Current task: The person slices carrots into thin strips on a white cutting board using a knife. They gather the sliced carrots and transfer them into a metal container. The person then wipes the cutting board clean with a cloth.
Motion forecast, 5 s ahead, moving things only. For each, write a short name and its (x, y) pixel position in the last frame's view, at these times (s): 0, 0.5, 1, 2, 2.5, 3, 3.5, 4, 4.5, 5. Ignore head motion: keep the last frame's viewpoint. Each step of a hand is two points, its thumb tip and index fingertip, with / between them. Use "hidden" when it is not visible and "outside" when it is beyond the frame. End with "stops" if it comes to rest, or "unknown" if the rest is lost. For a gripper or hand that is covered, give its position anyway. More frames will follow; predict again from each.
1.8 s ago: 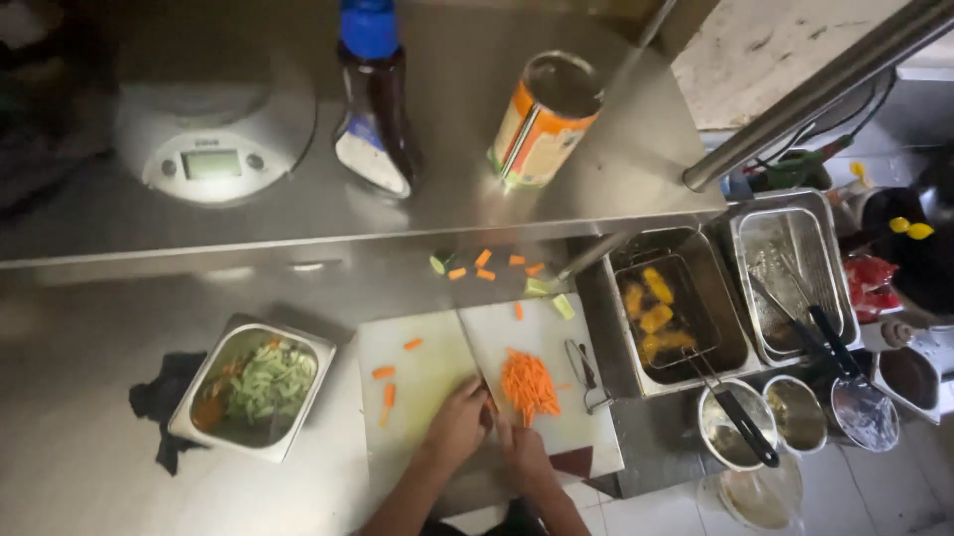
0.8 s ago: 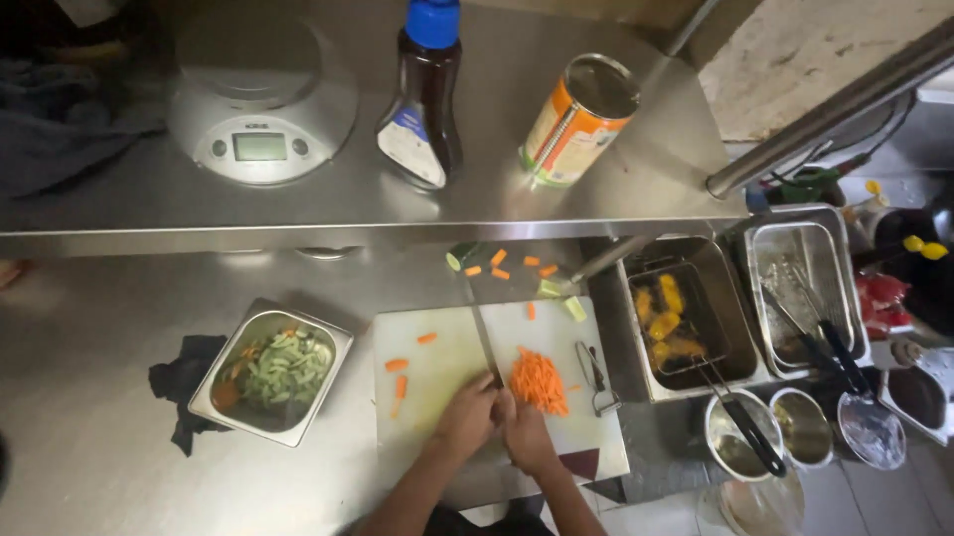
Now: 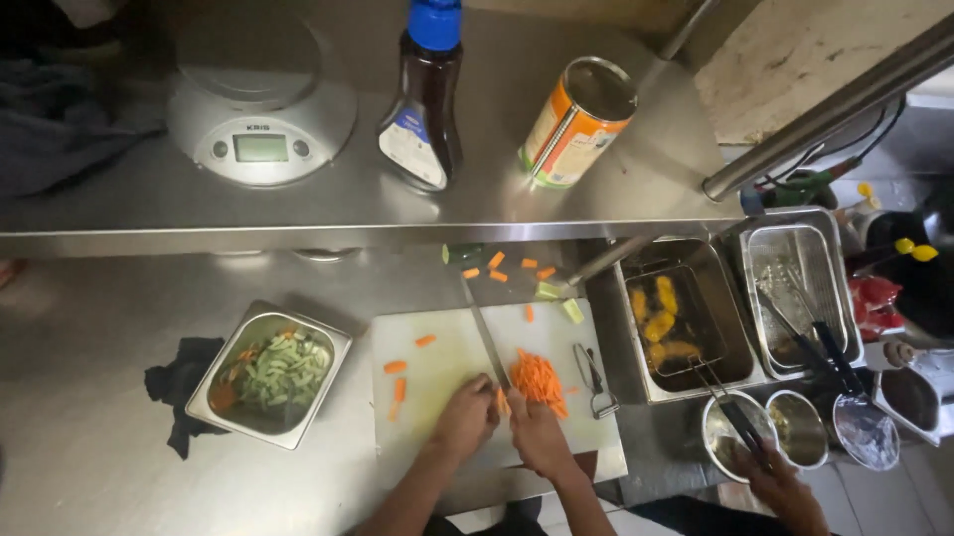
red-handled kitchen knife: (496, 362) (502, 391) (508, 401) (500, 397) (488, 389) (488, 376) (494, 377) (508, 379) (521, 388) (522, 387)
thick carrot chunk: (395, 366) (396, 364) (428, 378) (492, 406) (489, 408) (491, 404) (496, 404) stops
left hand: (490, 403)/(492, 402) (394, 378)/(394, 361) (389, 356)/(392, 346) (488, 415)/(495, 399) (486, 412)/(492, 403) (485, 410)/(493, 408) (482, 411)/(483, 413) (492, 421)/(495, 411) (488, 410)/(495, 389) (483, 430)/(493, 389)
right hand: (512, 386)/(518, 430) (519, 461)/(512, 441) (525, 451)/(510, 470) (519, 445)/(523, 488) (507, 437)/(500, 463) (501, 418)/(498, 458) (512, 416)/(511, 460) (519, 423)/(511, 458) (532, 429)/(520, 473) (535, 433)/(522, 474)

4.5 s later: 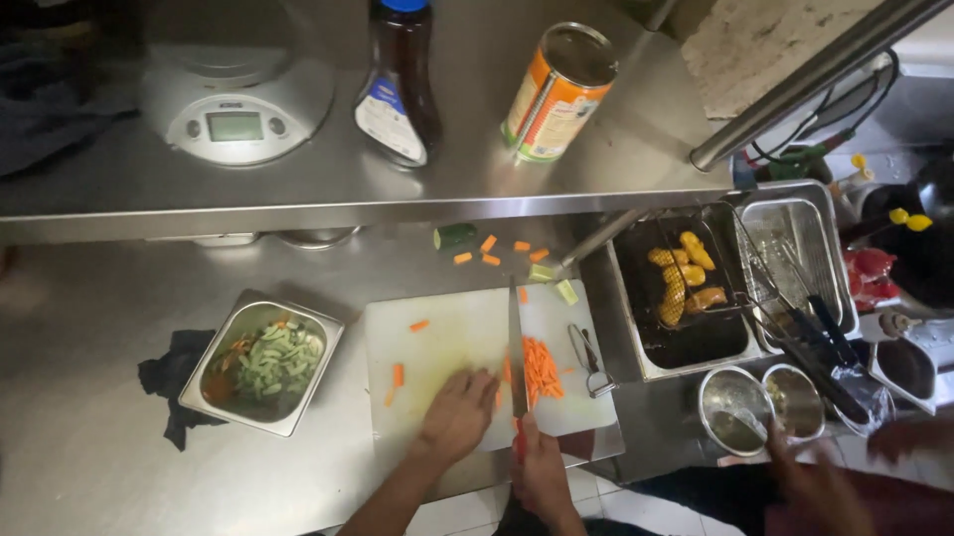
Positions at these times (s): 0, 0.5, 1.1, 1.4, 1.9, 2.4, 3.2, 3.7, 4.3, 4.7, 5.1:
red-handled kitchen knife: (517, 372) (519, 372) (489, 372) (508, 370) (509, 374) (489, 377) (479, 354) (478, 351) (480, 368) (473, 350) (481, 382)
long carrot chunk: (398, 374) (398, 374) (435, 379) (454, 382) (486, 387) (489, 390) (484, 386) (486, 390) (484, 391) (485, 389) hidden
left hand: (485, 396)/(491, 374) (481, 416)/(490, 375) (391, 377)/(392, 352) (409, 373)/(412, 368) (479, 391)/(484, 390) (486, 401)/(493, 384) (481, 400)/(491, 388) (486, 405)/(490, 396) (479, 395)/(483, 387) (483, 400)/(483, 392) (419, 343)/(421, 319)
right hand: (529, 413)/(518, 457) (532, 416)/(520, 458) (506, 420)/(503, 461) (523, 425)/(512, 452) (523, 437)/(505, 446) (506, 429)/(506, 462) (499, 412)/(489, 403) (494, 391)/(494, 426) (499, 414)/(498, 444) (496, 385)/(492, 418) (494, 440)/(490, 455)

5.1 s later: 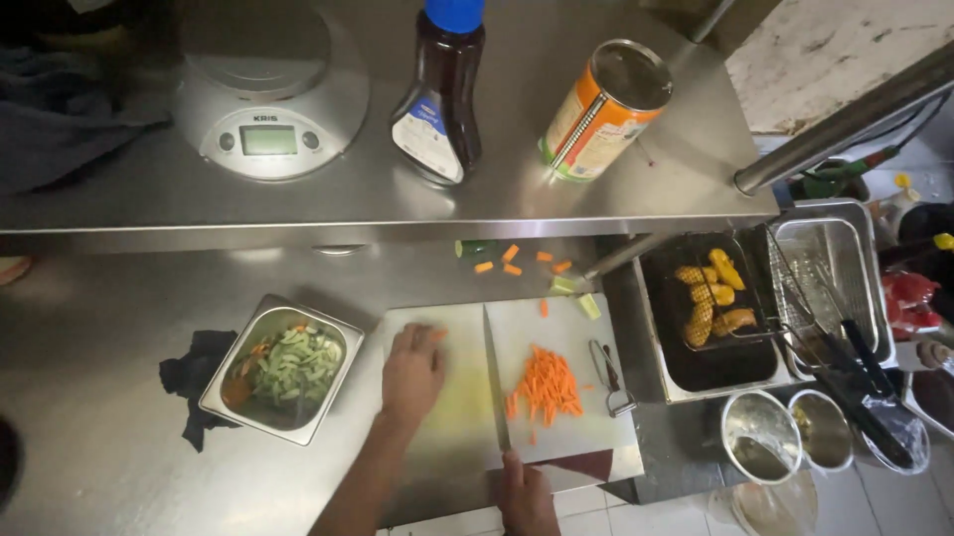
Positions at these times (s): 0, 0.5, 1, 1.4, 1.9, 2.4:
red-handled kitchen knife: (498, 396) (528, 387) (523, 388) (515, 397) (510, 399) (509, 390)
small carrot chunk: (437, 333) (463, 363) (490, 393) (511, 417) stops
left hand: (437, 355)/(440, 330) (427, 340)/(435, 318) (499, 427)/(502, 421) (507, 423)/(511, 408) (511, 418)/(512, 418) (505, 420)/(501, 423)
right hand: (510, 457)/(505, 471) (541, 448)/(531, 450) (534, 457)/(527, 469) (534, 453)/(532, 487) (531, 449)/(539, 491) (528, 438)/(526, 484)

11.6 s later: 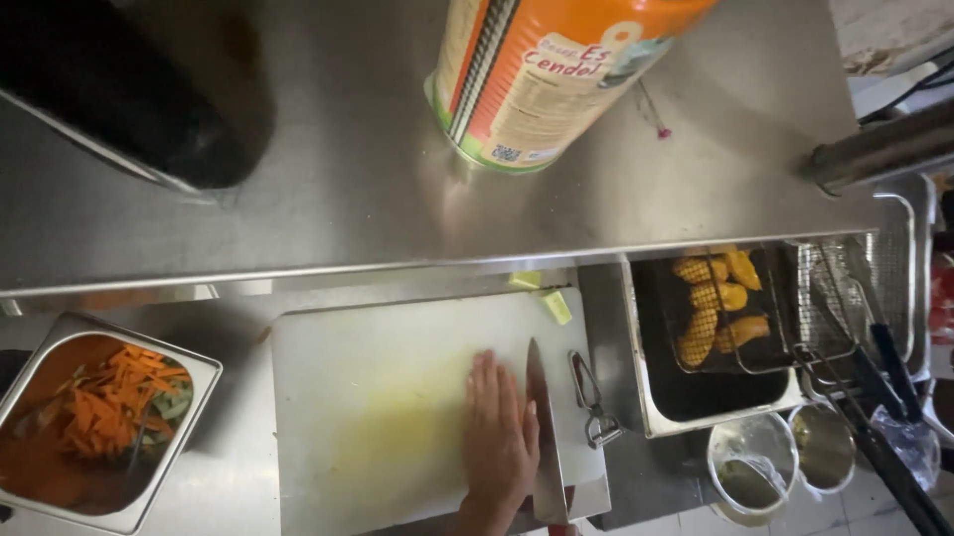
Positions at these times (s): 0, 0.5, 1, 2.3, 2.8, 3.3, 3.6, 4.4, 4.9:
red-handled kitchen knife: hidden hidden hidden hidden hidden (389, 391) (128, 445) (137, 495) (134, 478)
left hand: (531, 406)/(505, 364) (505, 414)/(502, 372) (173, 456)/(149, 411) outside unknown

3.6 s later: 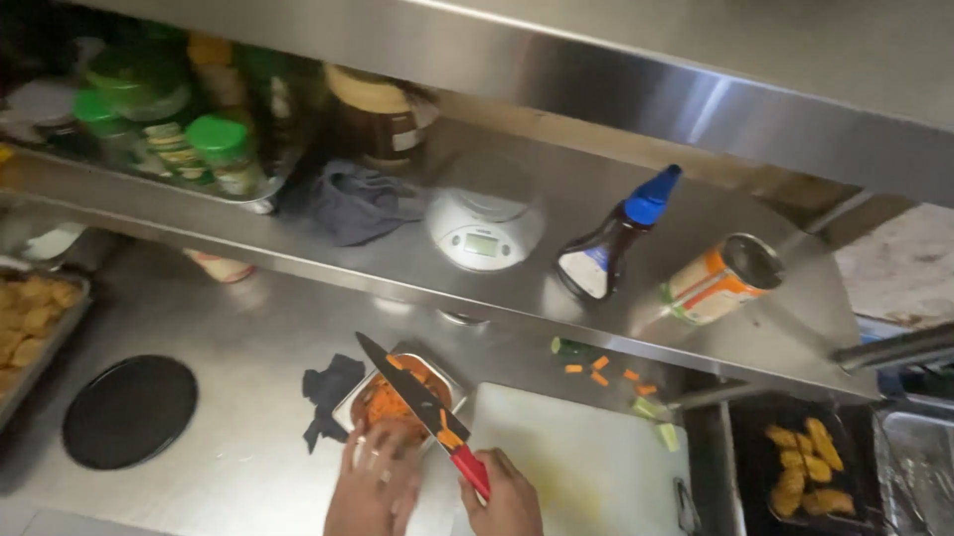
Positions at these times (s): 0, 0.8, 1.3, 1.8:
red-handled kitchen knife: (426, 411) (416, 443) (408, 437) (469, 458)
left hand: (417, 477)/(421, 446) (409, 430)/(398, 412) (376, 415)/(353, 385) (403, 414)/(391, 393)
right hand: (462, 479)/(472, 458) (436, 486)/(445, 460) (440, 492)/(450, 464) (508, 522)/(511, 501)

